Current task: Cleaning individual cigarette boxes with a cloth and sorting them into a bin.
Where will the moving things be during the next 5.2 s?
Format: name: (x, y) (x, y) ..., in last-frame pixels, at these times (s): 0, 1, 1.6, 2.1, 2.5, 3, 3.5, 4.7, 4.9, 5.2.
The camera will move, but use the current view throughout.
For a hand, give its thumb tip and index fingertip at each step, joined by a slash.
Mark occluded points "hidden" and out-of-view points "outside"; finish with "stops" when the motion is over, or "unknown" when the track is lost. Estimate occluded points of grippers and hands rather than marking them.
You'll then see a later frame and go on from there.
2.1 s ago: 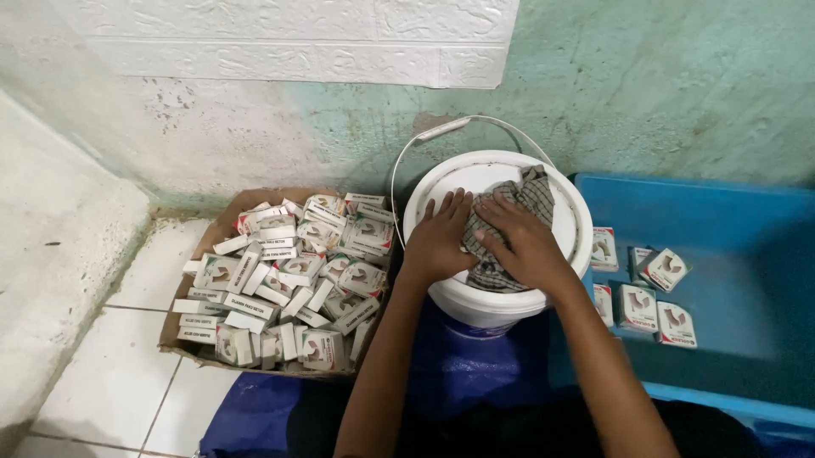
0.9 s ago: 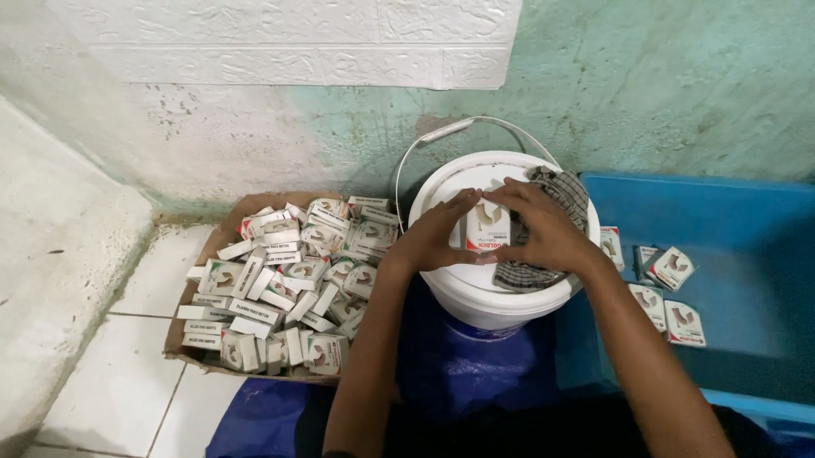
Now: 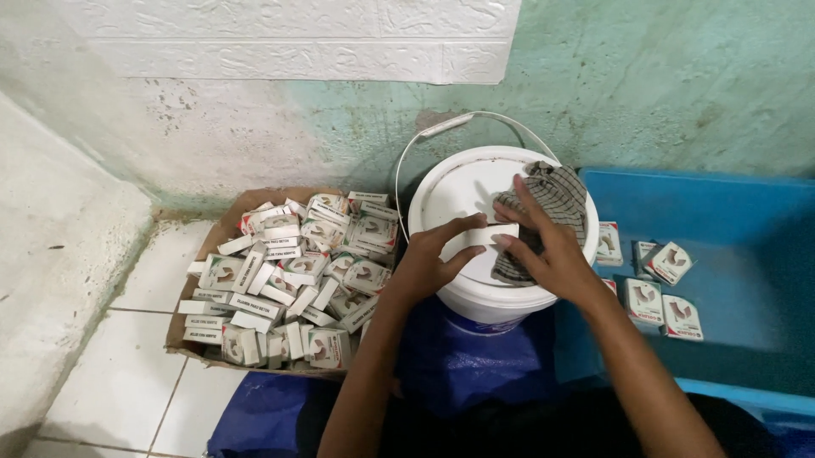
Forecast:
gray checkered cloth: (548, 214) (528, 221) (506, 215) (506, 211) (504, 212) (504, 211) (501, 213) stops
small white printed box: (492, 235) (486, 232) (475, 229) (476, 229) hidden hidden hidden (471, 232) hidden hidden
left hand: (482, 254)/(485, 223) (493, 260)/(479, 202) (497, 257)/(476, 195) (502, 253)/(478, 191) (502, 256)/(479, 193) (495, 258)/(477, 192) (497, 259)/(476, 193) (491, 256)/(476, 193) (478, 255)/(474, 193) (485, 257)/(473, 191)
right hand: (502, 239)/(511, 184) (521, 203)/(520, 191) (490, 243)/(489, 240) (492, 220)/(482, 227) (487, 222)/(478, 221) (485, 230)/(479, 229) (495, 217)/(493, 247) (488, 219)/(477, 213) (489, 235)/(484, 242) (482, 237)/(477, 237)

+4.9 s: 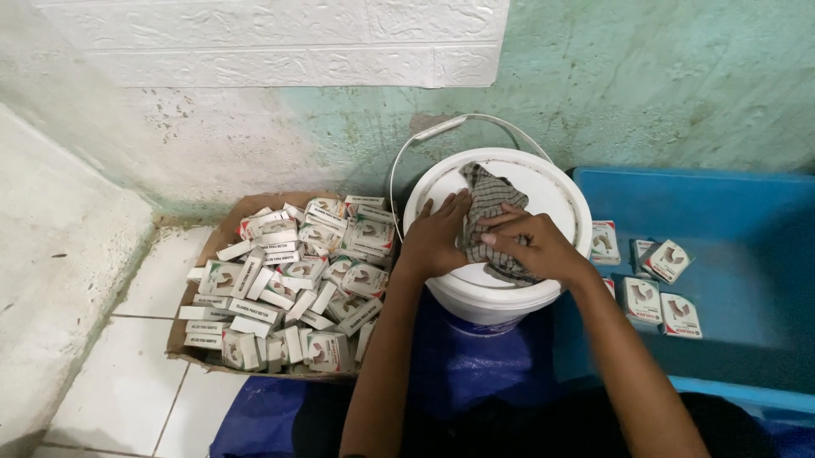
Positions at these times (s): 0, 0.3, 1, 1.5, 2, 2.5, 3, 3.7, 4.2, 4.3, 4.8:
right hand: (485, 237)/(481, 245) (479, 239)/(474, 240) (475, 234)/(466, 222) (481, 239)/(477, 241) (475, 232)/(471, 216) (477, 236)/(470, 236) (484, 232)/(480, 240) (486, 230)/(483, 239) (474, 232)/(470, 215) (471, 240)/(469, 231) (485, 218)/(482, 245)

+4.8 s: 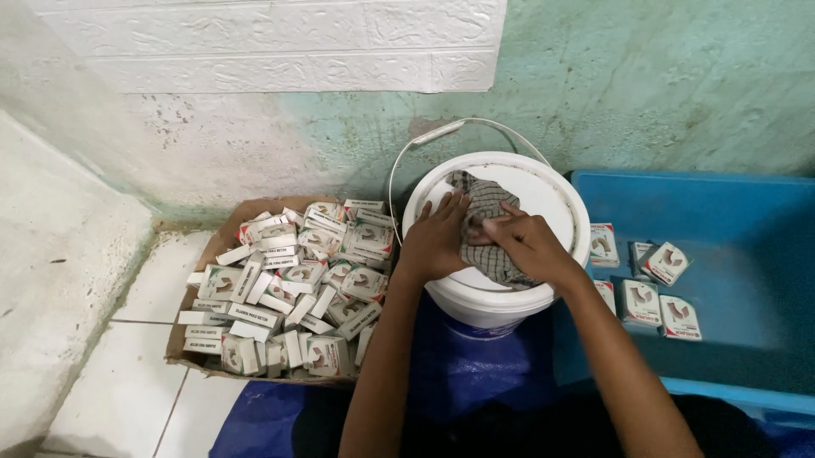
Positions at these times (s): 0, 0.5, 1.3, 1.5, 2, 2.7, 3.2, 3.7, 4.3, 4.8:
gray checkered cloth: (492, 221) (493, 216) (494, 215) (495, 223) (524, 229) (150, 366) stops
small white printed box: hidden hidden hidden hidden (477, 227) (448, 207) (517, 198) (546, 198) (551, 192) (541, 197)
left hand: (486, 268)/(468, 196) (481, 262)/(468, 196) (479, 262)/(468, 197) (480, 260)/(470, 198) (494, 258)/(462, 199) (448, 242)/(429, 169) (517, 234)/(488, 164) (551, 223)/(526, 169) (548, 216)/(528, 168) (526, 212)/(520, 158)
right hand: (482, 221)/(480, 247) (474, 229)/(471, 216) (476, 228)/(473, 229) (481, 221)/(475, 226) (535, 207)/(513, 194) (445, 241)/(432, 180) (523, 234)/(495, 175) (554, 224)/(534, 191) (565, 203)/(553, 187) (551, 213)/(532, 176)

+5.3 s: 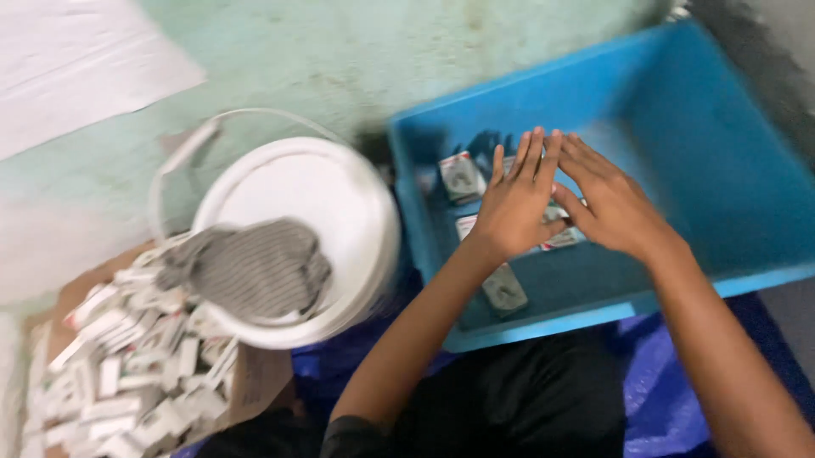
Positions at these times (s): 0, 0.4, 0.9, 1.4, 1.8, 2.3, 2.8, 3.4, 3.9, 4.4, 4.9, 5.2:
gray checkered cloth: (255, 270) (255, 270) (255, 270) (255, 270) (255, 270) (255, 270) (526, 214) (506, 222) (504, 214) (502, 218) stops
small white printed box: (626, 245) (747, 327) stops
small white printed box: (357, 281) (357, 281) (357, 281) (466, 189) (455, 187) (496, 214) (482, 227) (472, 230) (474, 226) hidden hidden hidden
left hand: (562, 225)/(552, 134) (499, 258)/(503, 155) (434, 214)/(437, 146) (442, 202)/(459, 167) (440, 210)/(448, 158) (486, 234)/(484, 185) (496, 255)/(481, 219) (499, 252)/(475, 195) (499, 249)/(473, 194) (491, 246)/(470, 195) stops
right hand: (553, 192)/(555, 157) (483, 237)/(489, 166) (446, 210)/(448, 165) (473, 210)/(479, 173) (452, 211)/(452, 158) (538, 248)/(532, 203) (516, 207)/(527, 198) (498, 244)/(499, 236) (497, 229)/(498, 208) (492, 238)/(496, 231) (493, 238)/(496, 227) (496, 245)/(495, 237)

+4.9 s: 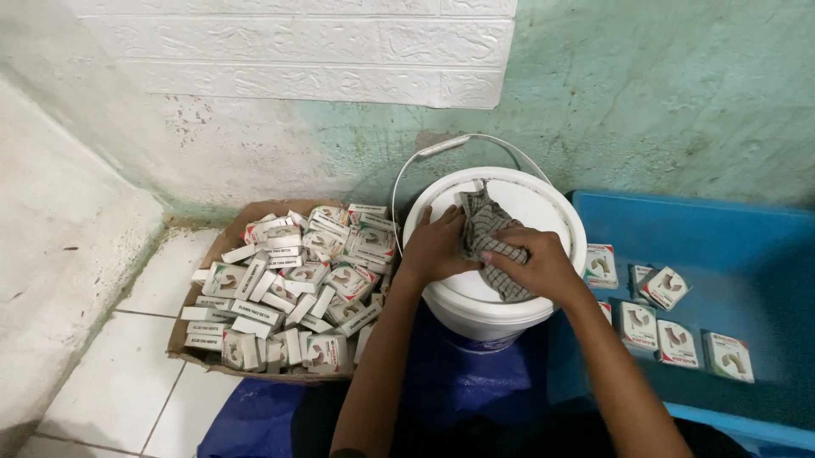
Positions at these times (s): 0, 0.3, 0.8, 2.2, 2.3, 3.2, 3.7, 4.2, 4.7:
gray checkered cloth: (494, 242) (505, 241) (501, 238) (499, 239) (501, 239) (538, 229) (504, 225) (501, 228) (497, 227)
right hand: (488, 257)/(492, 246) (491, 264)/(490, 256) (496, 255)/(491, 240) (487, 262)/(486, 253) (488, 258)/(485, 251) (536, 216)/(550, 212) (501, 258)/(494, 256) (492, 257)/(495, 247) (493, 256)/(497, 237)

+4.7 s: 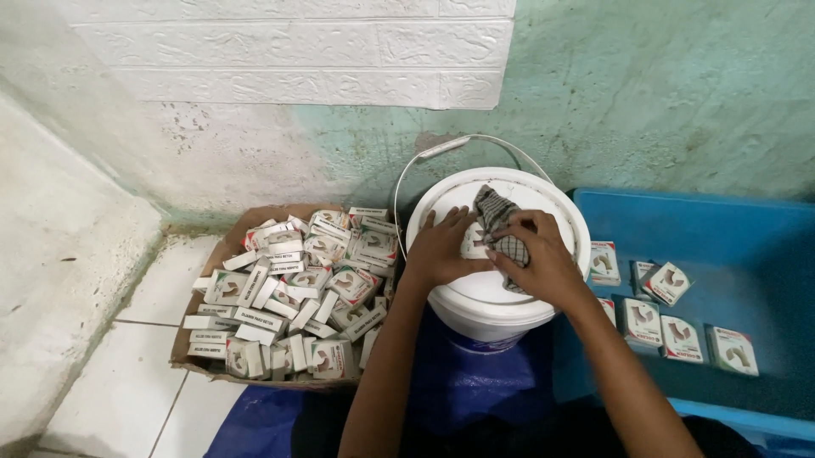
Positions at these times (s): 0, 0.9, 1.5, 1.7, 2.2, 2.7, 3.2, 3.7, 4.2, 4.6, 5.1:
gray checkered cloth: (502, 229) (500, 252) (493, 244) (501, 253) (500, 245) (505, 240) (500, 247) stops
left hand: (500, 266)/(474, 216) (486, 269)/(475, 215) (487, 269)/(475, 212) (483, 271)/(474, 207) (500, 266)/(471, 211) (502, 272)/(477, 205) (495, 271)/(478, 206) (497, 273)/(478, 209) (496, 270)/(476, 208) (489, 276)/(476, 208) (486, 271)/(476, 206)
right hand: (495, 257)/(498, 238) (488, 277)/(489, 259) (481, 267)/(486, 232) (487, 273)/(487, 254) (500, 262)/(503, 241) (497, 255)/(496, 235) (491, 271)/(490, 248) (492, 271)/(491, 245) (478, 268)/(491, 236) (485, 276)/(491, 252) (482, 272)/(490, 241)

